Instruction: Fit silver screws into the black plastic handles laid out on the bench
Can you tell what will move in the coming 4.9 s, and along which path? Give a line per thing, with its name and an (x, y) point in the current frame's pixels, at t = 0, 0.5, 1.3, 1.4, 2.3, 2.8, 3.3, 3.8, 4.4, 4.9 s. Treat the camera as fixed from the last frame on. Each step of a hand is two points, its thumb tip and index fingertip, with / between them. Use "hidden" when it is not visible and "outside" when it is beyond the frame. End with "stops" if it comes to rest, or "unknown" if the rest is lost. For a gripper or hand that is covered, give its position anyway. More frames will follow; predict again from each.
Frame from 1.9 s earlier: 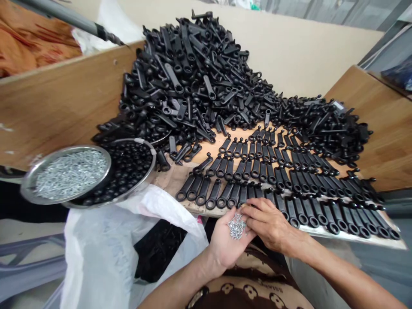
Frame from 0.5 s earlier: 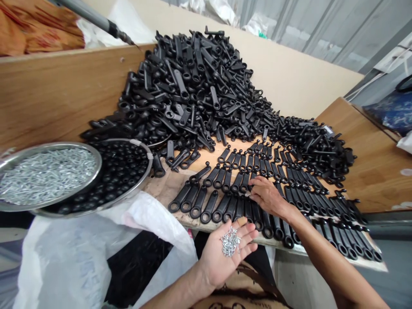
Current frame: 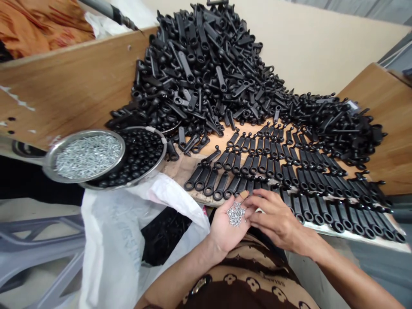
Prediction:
handful of silver screws: (236, 214) (242, 219) (245, 179) (251, 175) (249, 167) (250, 168) (248, 167) (248, 168) stops
left hand: (236, 196)/(247, 193) (244, 200)/(253, 197) (248, 167)/(254, 162) (253, 163)/(260, 158) (249, 157)/(260, 153) (250, 157)/(257, 152) (248, 155)/(256, 151) (247, 156)/(257, 154) (246, 155)/(256, 154) (247, 158)/(252, 156)
right hand: (259, 218)/(251, 217) (256, 230)/(250, 226) (262, 188)/(251, 180) (273, 174)/(262, 172) (278, 149)/(274, 153) (263, 165)/(256, 166) (261, 163)/(256, 166) (276, 145)/(276, 147) (268, 148)/(266, 148) (252, 169)/(247, 173)

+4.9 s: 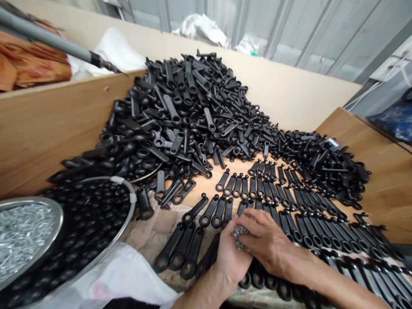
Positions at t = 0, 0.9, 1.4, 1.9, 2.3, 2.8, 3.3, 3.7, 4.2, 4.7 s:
left hand: (241, 218)/(248, 216) (235, 213)/(246, 210) (234, 214)/(246, 211) (234, 213)/(246, 211) (234, 214)/(245, 211) (234, 215)/(243, 210) (240, 217)/(247, 212) (238, 216)/(243, 211) (230, 214)/(241, 209) (230, 214)/(240, 209)
right hand: (250, 244)/(243, 247) (243, 172)/(242, 171) (240, 172)/(239, 170) (241, 172)/(240, 170) (241, 172)/(239, 171) (246, 184)/(242, 184) (243, 249)/(243, 247) (250, 235)/(252, 243) (241, 172)/(236, 175) (235, 171)/(231, 172)

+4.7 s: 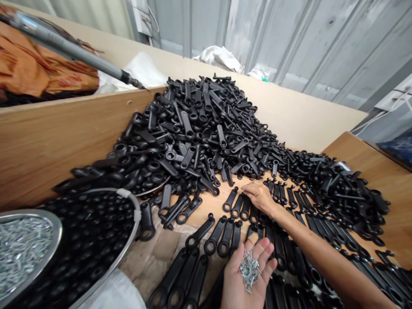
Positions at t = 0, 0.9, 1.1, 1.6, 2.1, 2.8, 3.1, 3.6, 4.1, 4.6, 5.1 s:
right hand: (246, 191)/(240, 192) (263, 223)/(257, 224) (265, 271)/(259, 273) (258, 280)/(257, 291) (258, 244)/(254, 253) unknown

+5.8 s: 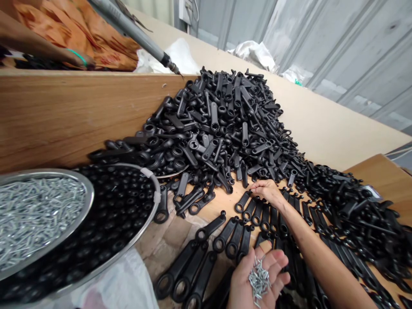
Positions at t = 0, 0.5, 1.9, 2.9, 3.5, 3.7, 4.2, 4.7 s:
handful of silver screws: (259, 280) (259, 280) outside outside outside outside outside outside
left hand: (250, 248)/(268, 245) (253, 250)/(269, 248) outside outside outside outside outside outside
right hand: (253, 190)/(250, 190) (272, 202)/(269, 202) outside outside (287, 295)/(284, 304) (281, 286)/(278, 296) (317, 303)/outside outside

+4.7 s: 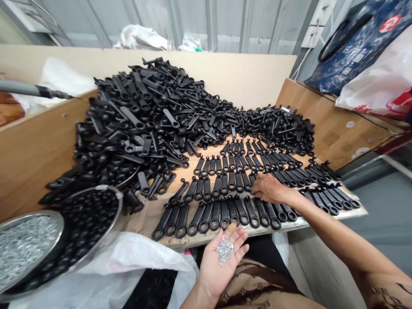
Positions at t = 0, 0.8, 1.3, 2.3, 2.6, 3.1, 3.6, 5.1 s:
handful of silver screws: (225, 250) (218, 252) (216, 253) (210, 255) (212, 256) (209, 248) (206, 247) (204, 248)
left hand: (224, 231)/(235, 225) (218, 233)/(227, 227) (216, 233)/(226, 228) (209, 232)/(215, 228) (214, 232)/(218, 230) (206, 230)/(218, 224) (203, 230)/(215, 223) (199, 230)/(212, 223)
right hand: (256, 195)/(258, 199) (242, 199)/(240, 200) (235, 201)/(232, 201) (222, 252)/(215, 250) (224, 253)/(219, 256) (218, 196)/(217, 198) (216, 197)/(215, 199) (209, 200)/(211, 203)

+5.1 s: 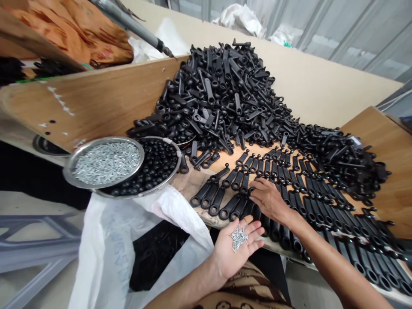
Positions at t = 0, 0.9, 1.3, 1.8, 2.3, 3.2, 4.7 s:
handful of silver screws: (239, 238) (235, 239) (234, 242) (233, 233) (228, 232) (226, 233) (214, 226)
left hand: (238, 219)/(251, 219) (242, 224)/(248, 220) (240, 221)/(246, 220) (232, 215)/(242, 215) (226, 214)/(240, 213) (225, 214)/(232, 213) (212, 208)/(222, 202)
right hand: (253, 196)/(252, 199) (240, 253)/(234, 249) (243, 252)/(236, 251) (245, 207)/(239, 209) (240, 192)/(237, 194) (238, 226)/(231, 226) (233, 206)/(231, 209)

